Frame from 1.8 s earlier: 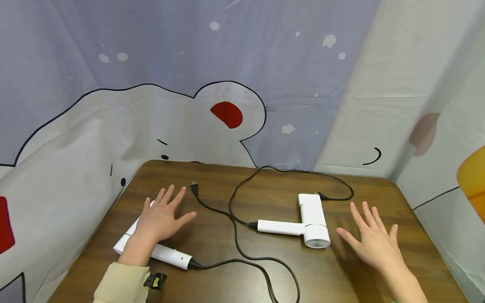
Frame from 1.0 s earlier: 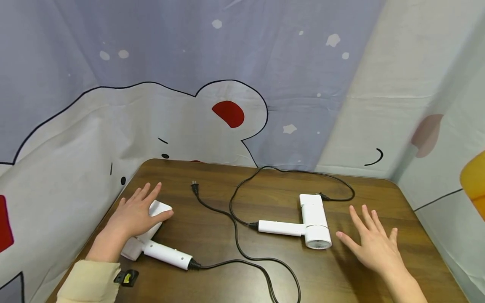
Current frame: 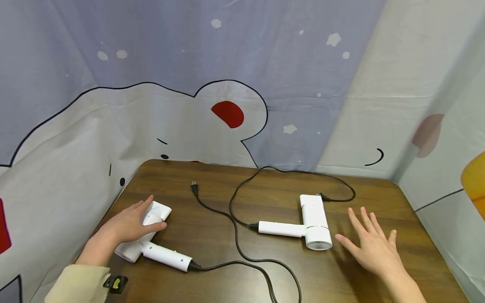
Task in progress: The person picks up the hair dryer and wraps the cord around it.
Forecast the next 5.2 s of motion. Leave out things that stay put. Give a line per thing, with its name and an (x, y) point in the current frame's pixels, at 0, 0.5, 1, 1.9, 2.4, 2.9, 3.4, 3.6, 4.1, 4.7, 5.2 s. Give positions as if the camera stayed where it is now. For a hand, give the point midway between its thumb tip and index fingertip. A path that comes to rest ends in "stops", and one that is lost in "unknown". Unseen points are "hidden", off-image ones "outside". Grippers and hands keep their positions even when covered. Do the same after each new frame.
white hair dryer with black cord: (145, 245) (145, 245) (145, 244) (153, 225) (166, 217) (177, 210) (183, 210) (186, 210) (193, 213) stops
left hand: (160, 209) (157, 214) (153, 219) (160, 196) (173, 185) (185, 178) (189, 178) (192, 179) (194, 180) (179, 172) (180, 176)

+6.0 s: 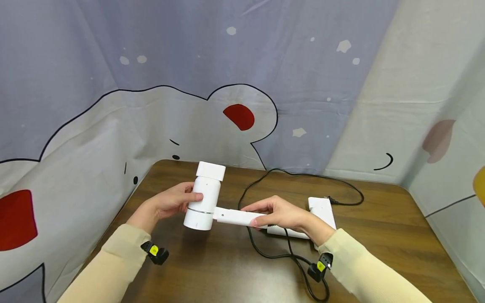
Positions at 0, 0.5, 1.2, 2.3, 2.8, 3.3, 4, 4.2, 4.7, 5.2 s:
white hair dryer with black cord: (212, 210) (207, 209) (205, 196) (212, 199) (209, 208) (215, 207) (217, 195) (218, 196) (219, 201) (214, 203)
left hand: (209, 194) (203, 192) (197, 182) (205, 182) (205, 190) (210, 190) (208, 181) (209, 181) (211, 185) (209, 187)
right hand: (247, 217) (255, 212) (280, 228) (274, 223) (282, 212) (268, 197) (263, 213) (267, 215) (277, 210) (271, 199)

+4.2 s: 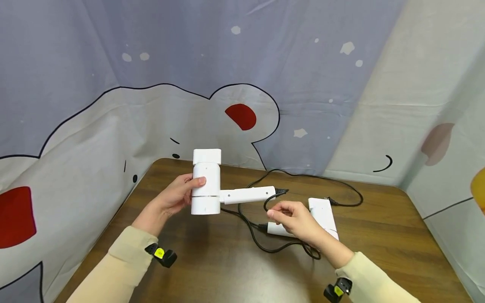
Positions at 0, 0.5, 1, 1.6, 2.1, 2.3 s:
white hair dryer with black cord: (220, 195) (220, 201) (216, 203) (213, 194) (211, 187) (212, 186)
left hand: (210, 180) (213, 184) (211, 186) (204, 180) (202, 174) (202, 173)
right hand: (269, 215) (279, 210) (273, 199) (270, 192) (270, 203) (266, 211)

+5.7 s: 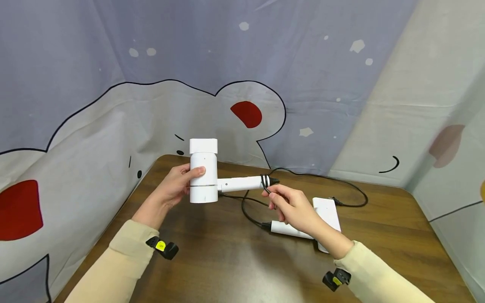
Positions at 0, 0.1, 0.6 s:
right hand: (265, 195) (264, 198) (262, 206)

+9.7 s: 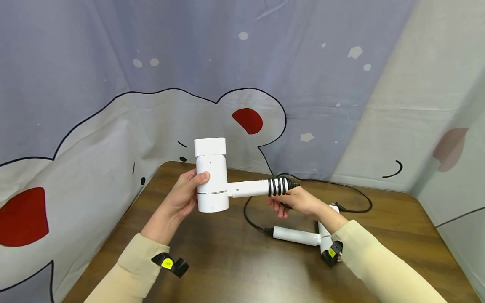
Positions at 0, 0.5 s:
white hair dryer with black cord: (227, 189) (231, 200)
left hand: (212, 173) (221, 184)

